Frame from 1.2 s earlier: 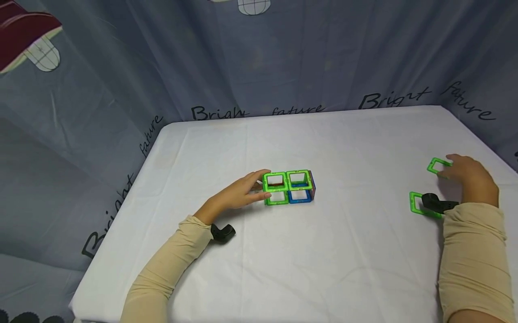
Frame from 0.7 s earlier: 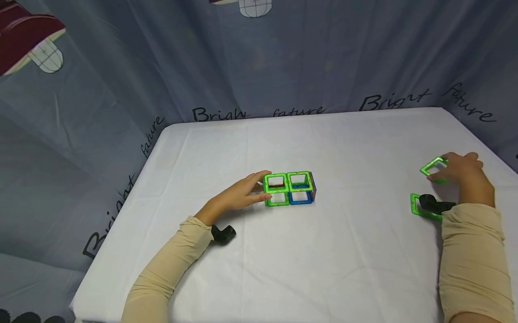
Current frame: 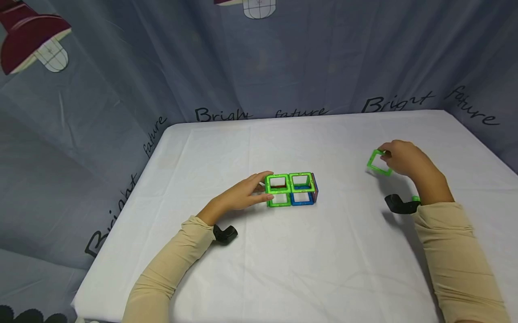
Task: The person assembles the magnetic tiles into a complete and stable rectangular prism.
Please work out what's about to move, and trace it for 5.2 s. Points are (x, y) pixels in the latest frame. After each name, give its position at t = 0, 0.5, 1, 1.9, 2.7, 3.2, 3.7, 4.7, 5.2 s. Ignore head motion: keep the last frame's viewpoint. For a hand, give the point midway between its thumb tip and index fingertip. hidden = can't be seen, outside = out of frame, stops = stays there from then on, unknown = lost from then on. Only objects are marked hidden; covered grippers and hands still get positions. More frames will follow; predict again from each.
green square magnetic tile: (380, 162) (340, 163) (303, 179) (279, 202) stops
right hand: (388, 155) (347, 159) (314, 175) (285, 201) (284, 201) (286, 200) (286, 200) (390, 177) unknown

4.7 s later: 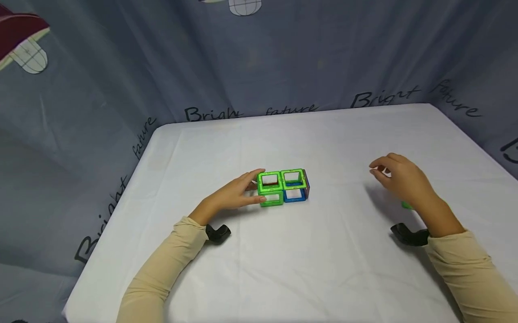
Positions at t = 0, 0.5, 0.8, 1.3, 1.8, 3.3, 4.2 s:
green square magnetic tile: (411, 201) (411, 201) (397, 201) (379, 200) (338, 188) (294, 196) (295, 196)

